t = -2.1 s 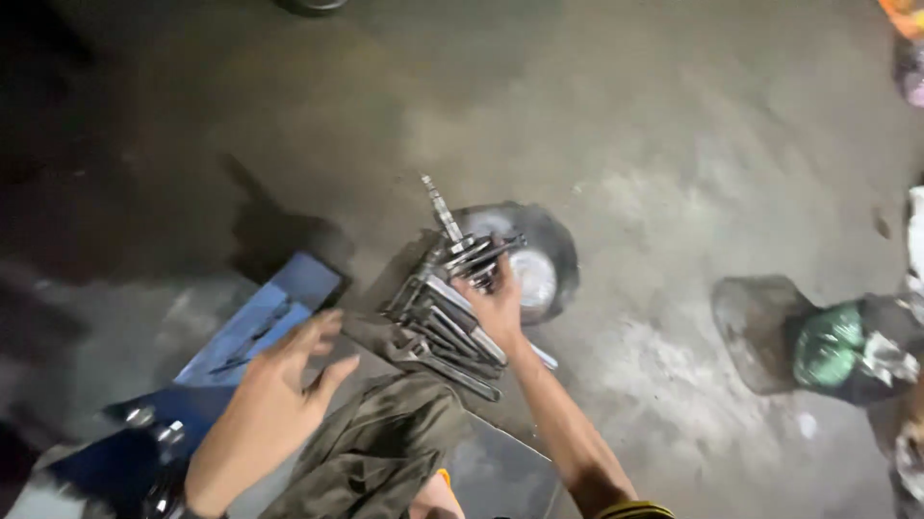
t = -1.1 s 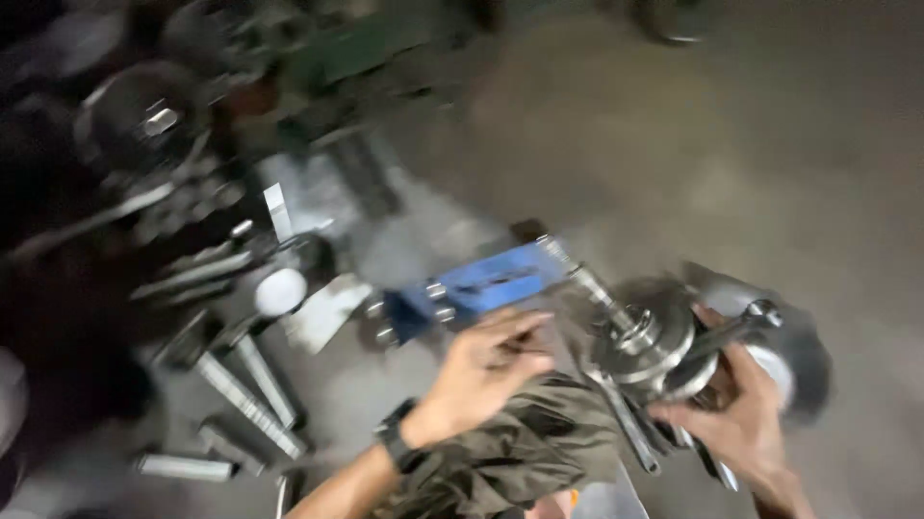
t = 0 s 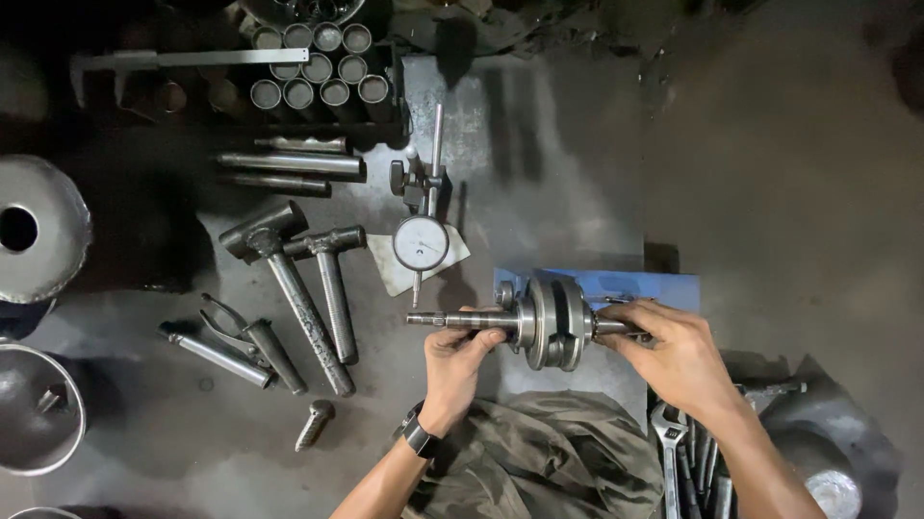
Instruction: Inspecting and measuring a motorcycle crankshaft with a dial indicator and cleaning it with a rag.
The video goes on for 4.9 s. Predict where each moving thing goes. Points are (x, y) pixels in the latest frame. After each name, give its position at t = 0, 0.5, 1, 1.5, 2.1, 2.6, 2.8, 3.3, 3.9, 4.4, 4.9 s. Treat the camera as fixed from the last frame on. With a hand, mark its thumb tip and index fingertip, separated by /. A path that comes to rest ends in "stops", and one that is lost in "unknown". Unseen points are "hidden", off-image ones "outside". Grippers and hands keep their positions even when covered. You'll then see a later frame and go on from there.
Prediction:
motorcycle crankshaft with connecting rod: (554, 321) (543, 321) (544, 321) (546, 319) (549, 320) (548, 324) (546, 325) (542, 316) (412, 446) (411, 348) (406, 352)
left hand: (501, 334)/(501, 325) (502, 341)/(466, 287) (517, 345)/(483, 281) (515, 344)/(484, 279) (518, 348)/(487, 280) (518, 347)/(488, 280) (520, 350)/(488, 283) (473, 320)/(475, 302) (350, 412)/(366, 398) (361, 343)/(380, 338) (362, 342)/(375, 338)
right hand: (607, 338)/(606, 310) (638, 324)/(634, 313) (628, 317)/(619, 322) (636, 317)/(625, 314) (640, 315)/(633, 317) (631, 337)/(631, 313) (625, 340)/(625, 300) (611, 321)/(608, 299) (498, 462)/(492, 435) (469, 346)/(462, 328) (470, 350)/(463, 327)

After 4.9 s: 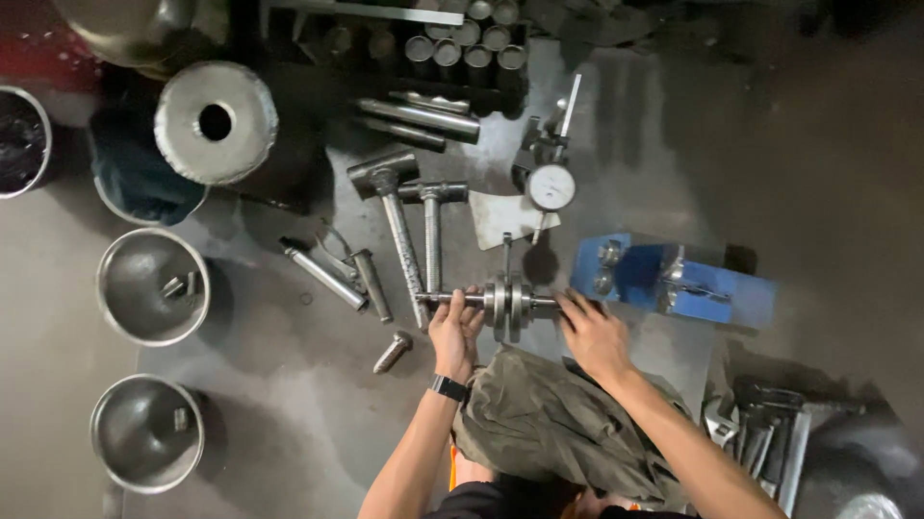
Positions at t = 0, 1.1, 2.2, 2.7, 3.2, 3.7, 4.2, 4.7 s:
short bolt-shaped steel wedge: (393, 352) hidden (481, 294) (514, 280) (515, 288) (509, 274) (515, 293) (519, 297)
short dark steel bar: (372, 285) (365, 270) (614, 329) (583, 313) (573, 296) (572, 300) (561, 312) (625, 405)
left hand: (456, 294)/(467, 294) (386, 293)/(368, 303) (494, 307)/(496, 284) (513, 293)/(519, 270) (505, 299)/(520, 269) (508, 287)/(514, 261) (500, 302)/(516, 271) (503, 307)/(517, 277)
right hand: (562, 318)/(559, 295) (502, 365)/(495, 350) (598, 356)/(601, 347) (577, 340)/(580, 336) (577, 321)/(575, 306) (576, 328)/(571, 321) (563, 331)/(566, 316) (584, 369)/(587, 348)

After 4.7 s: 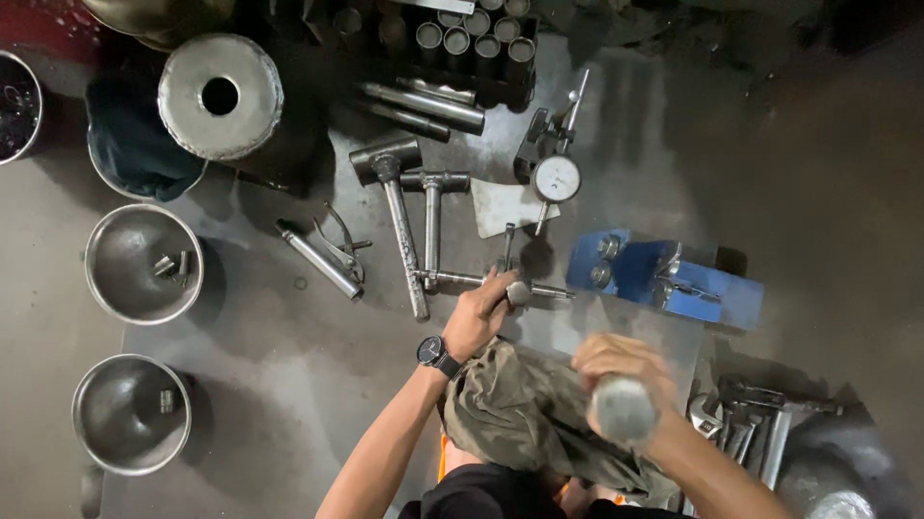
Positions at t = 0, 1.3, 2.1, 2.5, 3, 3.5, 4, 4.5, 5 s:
motorcycle crankshaft with connecting rod: (505, 287) (505, 287) (542, 372) (743, 338) (690, 286) (682, 283) (657, 292) stops
short bolt-shaped steel wedge: (517, 294) (353, 234) (351, 262) stops
short dark steel bar: (624, 401) (373, 234) (372, 268) stops
left hand: (500, 304)/(515, 275) (382, 238)/(344, 231) (456, 342)/(473, 335) (590, 331)/(602, 309) (594, 298)/(598, 285) (590, 295)/(594, 283) (629, 310)/(598, 254) stops
right hand: (583, 366)/(586, 345) (535, 334)/(538, 313) (578, 424)/(586, 395) (790, 383)/(801, 344) (716, 325)/(727, 301) (710, 324)/(719, 300) (721, 323)/(707, 338) (716, 332)/(712, 324) (720, 326)/(704, 342)

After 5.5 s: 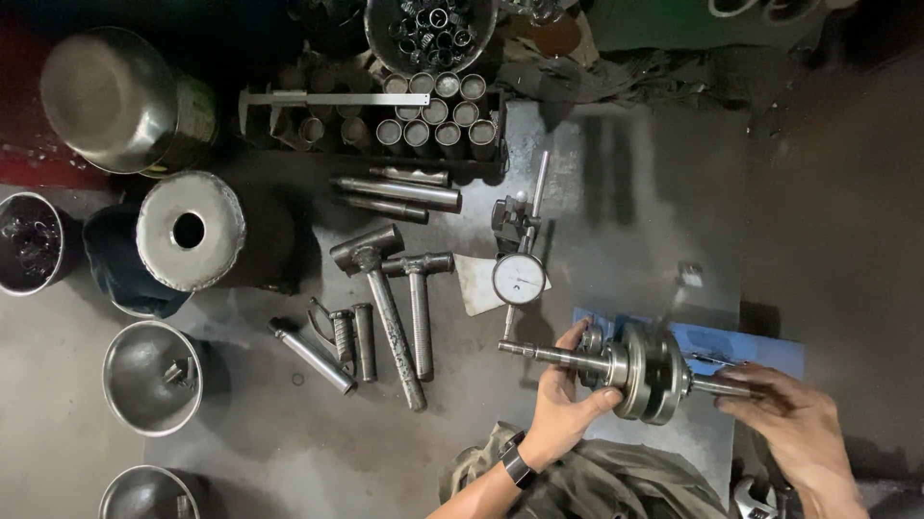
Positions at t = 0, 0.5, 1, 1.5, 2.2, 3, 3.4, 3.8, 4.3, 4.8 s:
motorcycle crankshaft with connecting rod: (647, 372) (649, 373) (649, 373) (647, 374) (646, 369) (636, 358) (629, 359) (631, 358) (636, 359) (642, 361)
left hand: (618, 395)/(587, 323) (621, 400)/(589, 325) (620, 401)/(589, 326) (620, 401)/(588, 328) (620, 399)/(587, 330) (608, 395)/(585, 342) (610, 394)/(584, 341) (605, 395)/(584, 345) stops
right hand: (729, 404)/(732, 375) (759, 380)/(737, 380) (729, 412)/(729, 366) (729, 406)/(729, 377) (738, 393)/(723, 369) (723, 388)/(722, 369) (738, 365)/(716, 382) (729, 375)/(716, 360) (737, 374)/(722, 363) (748, 373)/(731, 365)

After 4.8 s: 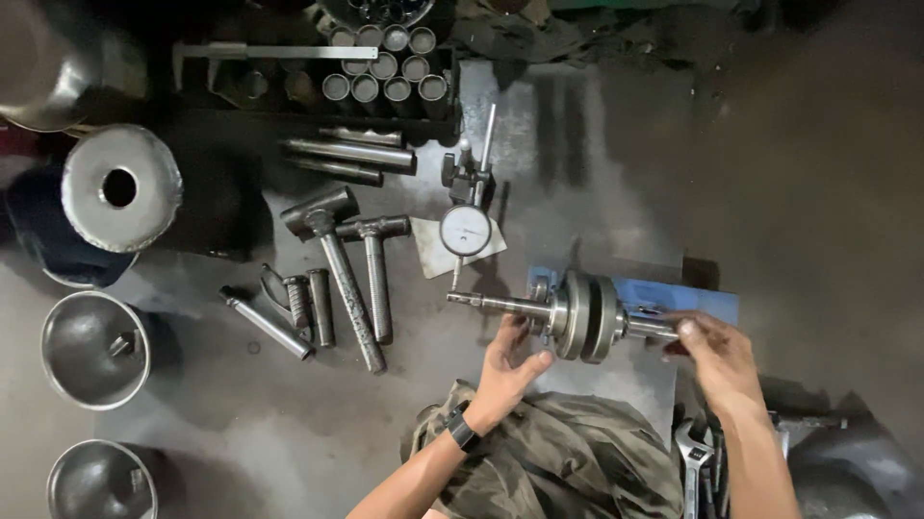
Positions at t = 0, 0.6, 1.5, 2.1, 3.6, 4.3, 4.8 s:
motorcycle crankshaft with connecting rod: (583, 317) (586, 316) (583, 318) (589, 317) (614, 325) (617, 328) (607, 324)
dial indicator on magnetic stand: (466, 216) (466, 216) (466, 216) (466, 216) (491, 221) (490, 223) (474, 219)
left hand: (548, 356)/(532, 310) (547, 357)/(539, 329) (543, 357)/(531, 319) (482, 322)/(484, 298) (482, 205)/(469, 154) (479, 204)/(470, 153) (526, 342)/(512, 291)
right hand: (678, 324)/(664, 318) (685, 319)/(663, 317) (685, 316)/(663, 307) (690, 312)/(662, 311) (689, 337)/(684, 328) (695, 334)/(687, 327) (706, 317)/(681, 311)

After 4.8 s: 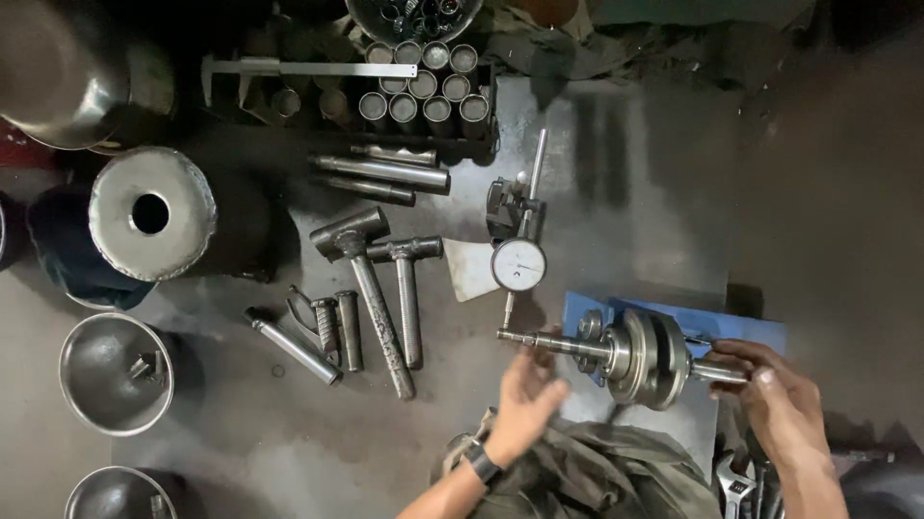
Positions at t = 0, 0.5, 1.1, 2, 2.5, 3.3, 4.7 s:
motorcycle crankshaft with connecting rod: (645, 359) (640, 362) (641, 363) (641, 361) (642, 360) (639, 361) (902, 509)
left hand: (568, 385)/(549, 326) (606, 392)/(573, 324) (604, 391)/(576, 325) (606, 392)/(577, 323) (608, 392)/(577, 322) (607, 390)/(576, 322) outside
right hand: (757, 359)/(726, 348) (721, 378)/(711, 365) (747, 363)/(715, 356) (739, 370)/(719, 355) (710, 388)/(713, 359) (703, 389)/(708, 348) (824, 517)/(860, 451)

